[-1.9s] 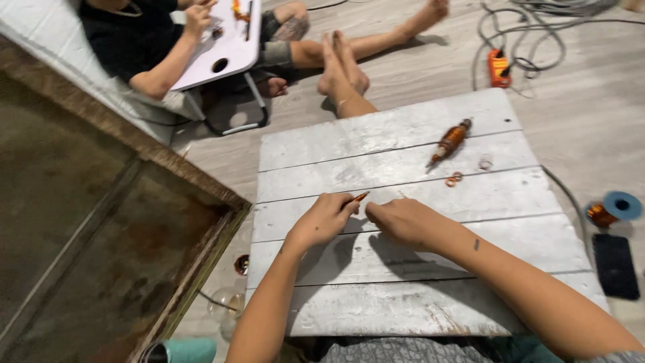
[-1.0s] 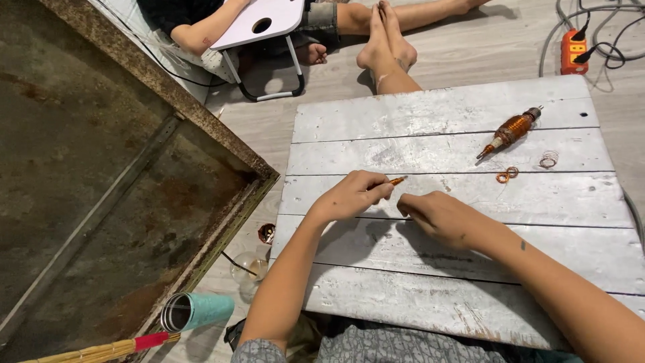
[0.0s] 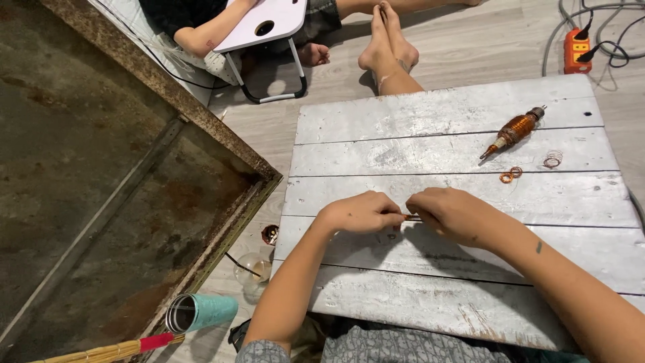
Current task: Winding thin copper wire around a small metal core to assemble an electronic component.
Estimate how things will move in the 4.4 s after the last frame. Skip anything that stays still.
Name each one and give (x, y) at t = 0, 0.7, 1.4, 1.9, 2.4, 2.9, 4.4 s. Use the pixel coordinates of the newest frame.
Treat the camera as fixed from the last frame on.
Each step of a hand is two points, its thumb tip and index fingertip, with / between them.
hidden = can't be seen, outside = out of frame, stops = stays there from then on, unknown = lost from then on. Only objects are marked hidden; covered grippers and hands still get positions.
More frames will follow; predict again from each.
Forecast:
small copper-wound metal core: (409, 217) (411, 215) (403, 206) (403, 188) (393, 162) (412, 215) (384, 166)
left hand: (398, 216)/(394, 230) (406, 214)/(393, 232) (395, 208)/(402, 207) (395, 189)/(397, 199) (396, 165)/(394, 182) (408, 214)/(408, 223) (405, 173)/(405, 174)
right hand: (423, 207)/(412, 209) (416, 206)/(410, 213) (415, 205)/(415, 205) (412, 200)/(413, 196) (416, 185)/(410, 183) (426, 189)/(419, 194) (426, 179)/(424, 177)

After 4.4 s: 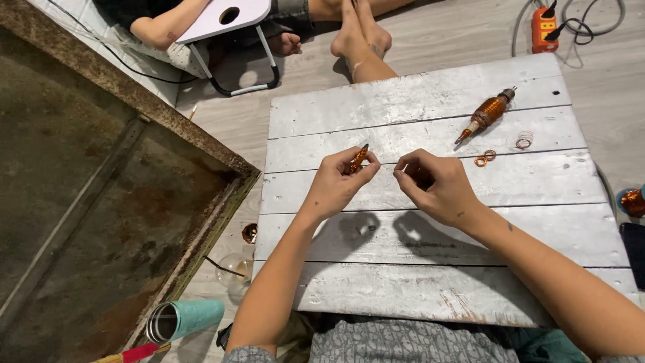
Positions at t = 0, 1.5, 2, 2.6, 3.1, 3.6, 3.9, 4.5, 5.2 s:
small copper-wound metal core: (357, 160) (362, 165) (367, 168) (347, 154) (343, 149) (374, 171) (383, 209) (386, 196) (386, 212)
left hand: (377, 167)/(378, 168) (374, 174)/(378, 169) (376, 177)/(380, 177) (352, 152)/(356, 169) (346, 144)/(343, 173) (370, 175)/(370, 193) (380, 209)/(372, 226) (377, 195)/(384, 208) (374, 212)/(375, 228)
right hand: (399, 171)/(397, 169) (394, 172)/(391, 169) (382, 186)/(381, 190) (392, 174)/(383, 169) (399, 170)/(389, 168) (386, 185)/(380, 189) (406, 183)/(392, 186) (402, 177)/(394, 179) (401, 179)/(389, 181)

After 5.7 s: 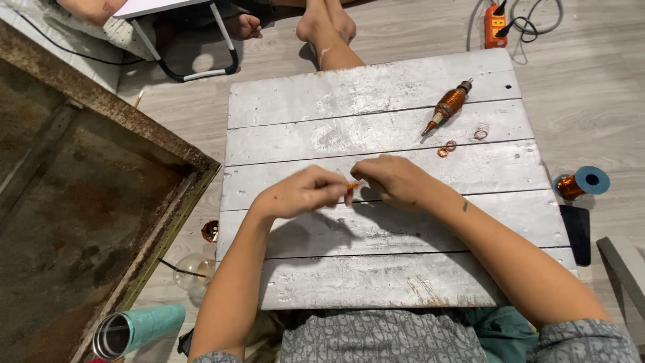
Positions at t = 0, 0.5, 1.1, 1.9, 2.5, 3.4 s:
small copper-wound metal core: (352, 187) (333, 160) (329, 157) (351, 191) (347, 154) (288, 129)
left hand: (347, 187)/(349, 205) (328, 168)/(329, 189) (322, 165)/(327, 179) (343, 188)/(340, 207) (345, 157)/(342, 179) (289, 137)/(288, 159)
right hand: (367, 171)/(356, 174) (358, 176)/(341, 172) (354, 179)/(336, 176) (356, 170)/(347, 171) (364, 165)/(347, 167) (439, 109)/(442, 85)

